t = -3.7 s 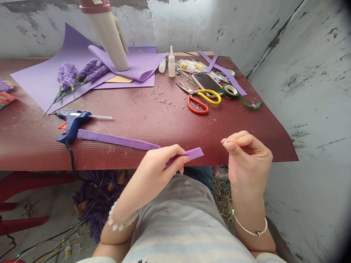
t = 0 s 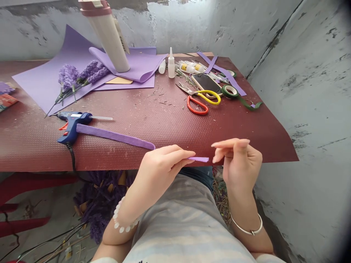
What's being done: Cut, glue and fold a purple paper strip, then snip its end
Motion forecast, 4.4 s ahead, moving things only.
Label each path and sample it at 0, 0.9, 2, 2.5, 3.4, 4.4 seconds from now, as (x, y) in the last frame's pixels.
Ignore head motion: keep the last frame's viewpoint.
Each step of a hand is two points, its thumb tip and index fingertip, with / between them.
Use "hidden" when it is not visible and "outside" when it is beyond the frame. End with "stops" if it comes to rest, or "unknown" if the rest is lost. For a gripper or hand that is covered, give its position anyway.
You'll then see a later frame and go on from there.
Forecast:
long folded purple paper strip: (144, 144) (143, 143) (144, 144) (145, 145) (146, 146) (178, 160)
left hand: (191, 158)/(195, 156) (186, 158)/(186, 162) (190, 156)/(190, 160) (194, 160)/(192, 164) (200, 160)/(194, 163) (177, 144)/(190, 137)
right hand: (229, 134)/(213, 140) (233, 138)/(233, 152) (223, 141)/(225, 128) (195, 157)/(192, 158) (199, 154)/(198, 157) (248, 132)/(246, 138)

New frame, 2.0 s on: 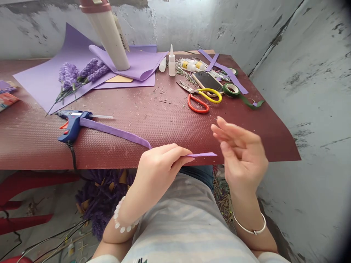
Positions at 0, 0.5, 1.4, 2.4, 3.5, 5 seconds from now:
long folded purple paper strip: (145, 143) (145, 144) (146, 145) (179, 159) (175, 146) (179, 134)
left hand: (191, 155)/(191, 159) (194, 159)/(192, 163) (201, 159)/(195, 162) (178, 143)/(191, 136) (160, 137)/(166, 153) (166, 137)/(175, 133)
right hand: (224, 140)/(226, 127) (196, 156)/(192, 157) (200, 153)/(199, 156) (250, 131)/(248, 137) (246, 132)/(242, 138) (253, 124)/(253, 130)

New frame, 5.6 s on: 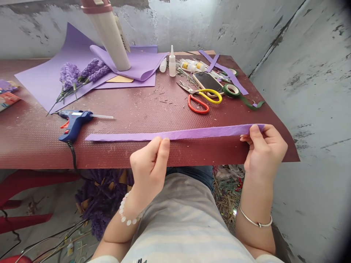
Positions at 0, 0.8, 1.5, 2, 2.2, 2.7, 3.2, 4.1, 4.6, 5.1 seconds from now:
long folded purple paper strip: (177, 135) (178, 134) (180, 137) (198, 142) (203, 145) (197, 147) (199, 147) (208, 142) (222, 149) (221, 149)
left hand: (165, 141)/(162, 167) (176, 142)/(183, 155) (182, 139)/(185, 125) (189, 141)/(189, 133) (191, 146)/(193, 138) (201, 150)/(200, 146) (195, 146)/(203, 140) (197, 146)/(193, 140) (195, 149)/(196, 155) (181, 139)/(193, 138)
right hand: (251, 124)/(250, 130) (253, 124)/(251, 129) (256, 126)/(262, 125) (206, 149)/(208, 129) (196, 146)/(199, 148) (208, 142)/(202, 144) (206, 142)/(208, 142) (231, 134)/(234, 135) (204, 142)/(204, 150) (231, 133)/(213, 138)

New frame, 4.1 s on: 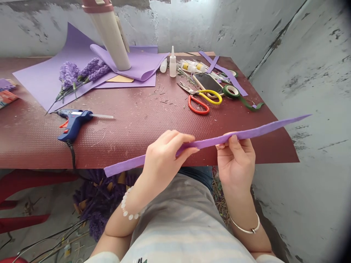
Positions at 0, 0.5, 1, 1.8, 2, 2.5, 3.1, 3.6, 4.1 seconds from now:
long folded purple paper strip: (208, 142) (223, 150) (221, 150) (217, 136) (221, 138) (233, 130) (230, 141) (210, 132) (226, 128)
left hand: (197, 147)/(193, 141) (196, 150)/(196, 156) (181, 139)/(193, 139) (204, 151)/(202, 157) (203, 148)/(207, 158) (206, 159)/(211, 165) (204, 155)/(197, 160) (201, 150)/(196, 154) (201, 148)/(205, 163)
right hand: (231, 135)/(234, 136) (205, 143)/(205, 150) (232, 134)/(213, 139) (201, 145)/(200, 141) (212, 137)/(210, 143) (222, 133)/(215, 125) (206, 140)/(204, 146) (209, 139)/(216, 129) (224, 129)/(233, 119)

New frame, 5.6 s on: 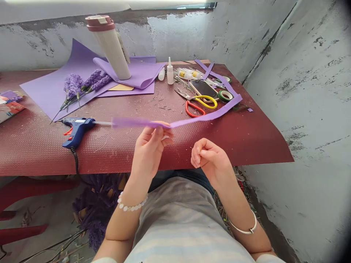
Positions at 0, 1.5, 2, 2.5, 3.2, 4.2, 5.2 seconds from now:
long folded purple paper strip: (184, 122) (169, 125) (160, 145) (167, 138) (156, 140) (155, 141) (156, 129)
left hand: (166, 125)/(167, 124) (181, 87)/(180, 91) (179, 88)/(179, 93) (182, 89)/(181, 95) (183, 93)/(183, 97) (187, 107)/(186, 110) (172, 80)/(178, 92)

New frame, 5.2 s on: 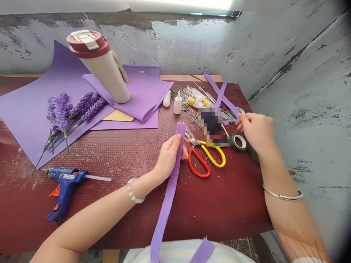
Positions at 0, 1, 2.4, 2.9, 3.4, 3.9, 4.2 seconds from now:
long folded purple paper strip: (163, 216) (162, 210) (160, 205) stops
left hand: (183, 133)/(188, 143) (184, 137)/(185, 142) (187, 138)/(187, 145) stops
right hand: (238, 114)/(237, 124) (238, 131)/(235, 132) (219, 126)/(218, 118) (223, 125)/(224, 119) (220, 125)/(221, 118) (222, 125)/(223, 120) (220, 125)/(220, 118)

